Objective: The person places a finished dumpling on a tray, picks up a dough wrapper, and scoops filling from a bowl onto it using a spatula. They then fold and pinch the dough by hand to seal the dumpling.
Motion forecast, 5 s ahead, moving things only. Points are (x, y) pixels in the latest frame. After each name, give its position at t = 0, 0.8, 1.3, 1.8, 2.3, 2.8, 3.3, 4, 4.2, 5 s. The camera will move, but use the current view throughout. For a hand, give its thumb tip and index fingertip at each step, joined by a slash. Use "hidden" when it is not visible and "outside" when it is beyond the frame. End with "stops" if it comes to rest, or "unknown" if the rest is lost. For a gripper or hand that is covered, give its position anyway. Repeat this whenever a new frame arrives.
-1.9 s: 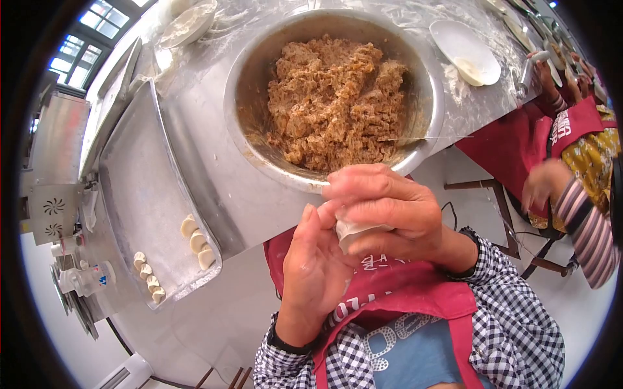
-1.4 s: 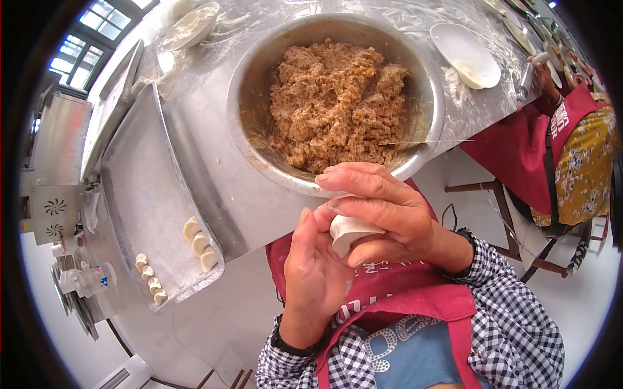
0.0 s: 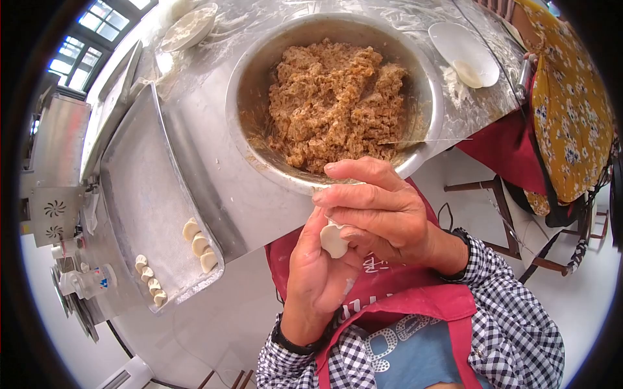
white crescent dumpling: (334, 239) (342, 224) (344, 231) (351, 237) (358, 243) (363, 239) (367, 235) (366, 235) (361, 237) (349, 244)
left hand: (317, 206)/(342, 188) (316, 211)/(349, 191) (314, 211)/(351, 190) (319, 218)/(359, 196) (320, 215)/(369, 198) (335, 210)/(383, 203) (336, 205)/(374, 199) (334, 211)/(375, 197) (330, 213)/(379, 200) (306, 214)/(356, 200)
right hand: (343, 238)/(336, 208) (352, 224)/(344, 184) (342, 242)/(328, 198) (356, 247)/(352, 224) (357, 249)/(359, 237) (363, 260)/(364, 247) (365, 264)/(369, 256) (367, 264)/(362, 252) (372, 252)/(367, 242) (354, 257)/(342, 226)

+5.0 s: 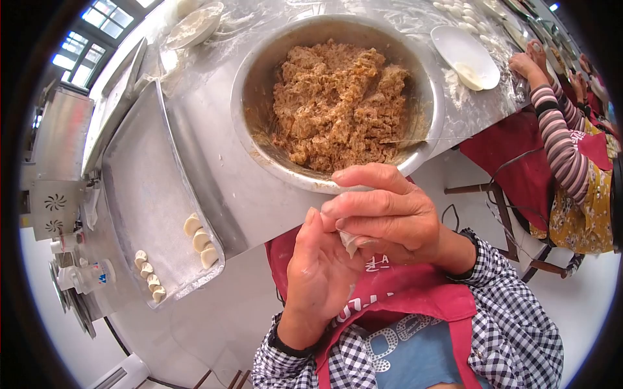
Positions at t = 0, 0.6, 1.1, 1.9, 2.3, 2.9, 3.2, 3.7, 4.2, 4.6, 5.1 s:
white crescent dumpling: (350, 240) (328, 239) (287, 247) (177, 203) (185, 206) stops
left hand: (308, 210)/(358, 197) (284, 213)/(335, 195) (260, 235)/(294, 207) (178, 204)/(181, 192) (181, 209)/(183, 193) (180, 208)/(182, 193) (178, 223)/(178, 218) (189, 223)/(187, 222) (185, 226)/(180, 224) (201, 286)/(205, 279) (304, 265)/(316, 257)
right hand: (355, 254)/(345, 222) (328, 259)/(319, 205) (296, 262)/(288, 221) (361, 238)/(353, 232) (359, 230)/(351, 222) (357, 224)/(354, 217) (360, 219)/(357, 210) (360, 220)/(360, 211) (428, 222)/(436, 221) (484, 88)/(485, 79) (478, 87)/(473, 74)

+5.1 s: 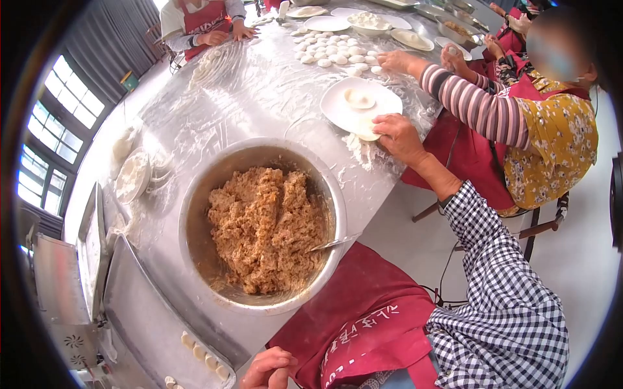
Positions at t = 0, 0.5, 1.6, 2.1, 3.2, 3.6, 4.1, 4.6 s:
round dough wrapper: (367, 127) (362, 136) (264, 318) (268, 335) (272, 338) (268, 324) (271, 315) (289, 302)
flat metal spatula: (336, 243) (336, 243) (322, 242) (319, 238) (301, 252) (299, 269) (300, 319) (359, 306)
left hand: (282, 366)/(287, 360) (282, 333)/(283, 309) (255, 310)/(257, 302) (253, 334)/(256, 320) (247, 339)/(257, 324) (240, 329)/(248, 307) (243, 323)/(255, 299) (265, 307)/(279, 289)
right hand: (383, 135)/(374, 126) (367, 117)/(361, 119) (329, 244)/(324, 238) (328, 239)/(321, 232) (301, 237)/(297, 238) (324, 251)/(314, 244) (347, 330)/(337, 329) (399, 312)/(391, 307)

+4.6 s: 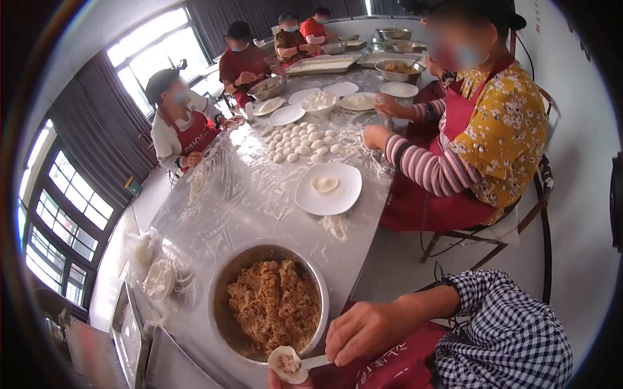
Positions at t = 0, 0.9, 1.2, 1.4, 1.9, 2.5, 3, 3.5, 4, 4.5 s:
round dough wrapper: (288, 365) (298, 376) (293, 385) outside (292, 382) (301, 385) (279, 386) (283, 386) stops
flat metal spatula: (317, 361) (332, 343) (328, 324) (303, 317) (310, 326) stops
left hand: (270, 370)/(277, 356) (272, 377)/(278, 361) (268, 388)/(272, 373) outside/(274, 377) (275, 382)/(281, 364) (308, 388)/(296, 366) (287, 388)/(275, 377) stops
right hand: (352, 362)/(345, 359) (345, 316)/(336, 315) (344, 300)/(337, 296) (323, 315)/(317, 308) (323, 385)/(308, 380) (311, 380)/(307, 375) (287, 373)/(280, 364) (292, 386)/(281, 375) outside/(276, 377) outside/(282, 380)

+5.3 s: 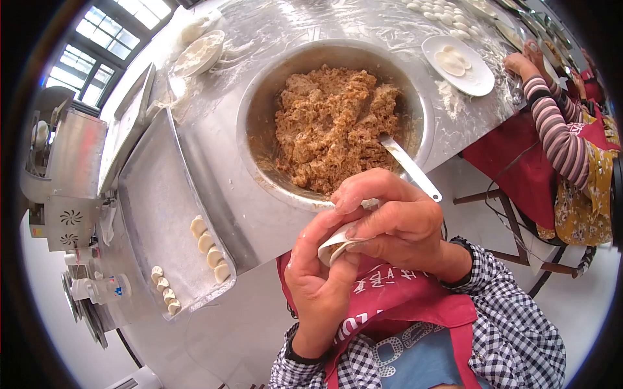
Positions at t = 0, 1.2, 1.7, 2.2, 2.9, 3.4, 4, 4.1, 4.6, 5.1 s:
round dough wrapper: (338, 244) (335, 241) (338, 245) (335, 239) (334, 236) (334, 243) (331, 234) (331, 236) (347, 232) (345, 234)
left hand: (355, 247)/(331, 209) (349, 245)/(341, 208) (358, 249)/(339, 205) (349, 241)/(332, 207) (348, 243)/(331, 203) (348, 240)/(331, 206) (338, 237)/(327, 206) (338, 237)/(327, 207) (345, 239)/(325, 203) (340, 242)/(336, 214)
right hand: (348, 258)/(352, 233) (345, 243)/(352, 226) (350, 249)/(352, 231) (346, 238)/(351, 228) (343, 243)/(347, 228) (343, 235)/(347, 225) (339, 240)/(340, 228) (337, 235)/(340, 222) (341, 235)/(343, 223) (342, 246)/(341, 222)

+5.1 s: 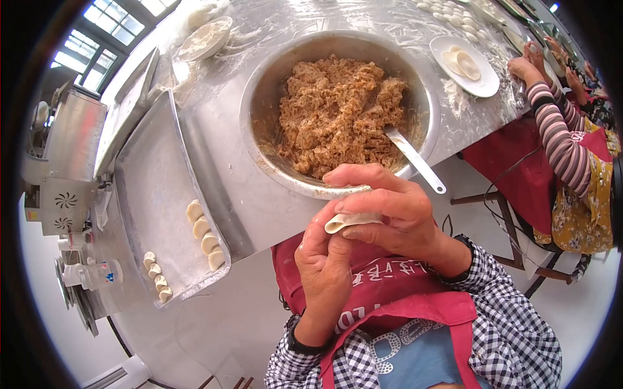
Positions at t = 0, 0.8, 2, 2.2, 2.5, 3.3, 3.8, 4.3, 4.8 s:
round dough wrapper: (349, 221) (353, 222) (360, 226) (366, 230) (366, 226) (364, 233) (349, 237) (351, 226) (349, 226)
left hand: (343, 229)/(340, 201) (347, 230)/(334, 193) (315, 225)/(352, 205) (316, 227)/(354, 203) (314, 228)/(353, 203) (314, 223)/(354, 204) (326, 219)/(353, 198) (328, 220)/(350, 197) (322, 218)/(347, 195)
right hand: (346, 233)/(347, 207) (351, 227)/(352, 217) (348, 238)/(355, 223) (351, 241)/(358, 227) (349, 239)/(359, 223) (352, 249)/(351, 227) (351, 245)/(348, 227) (353, 243)/(350, 224) (350, 233)/(350, 228)

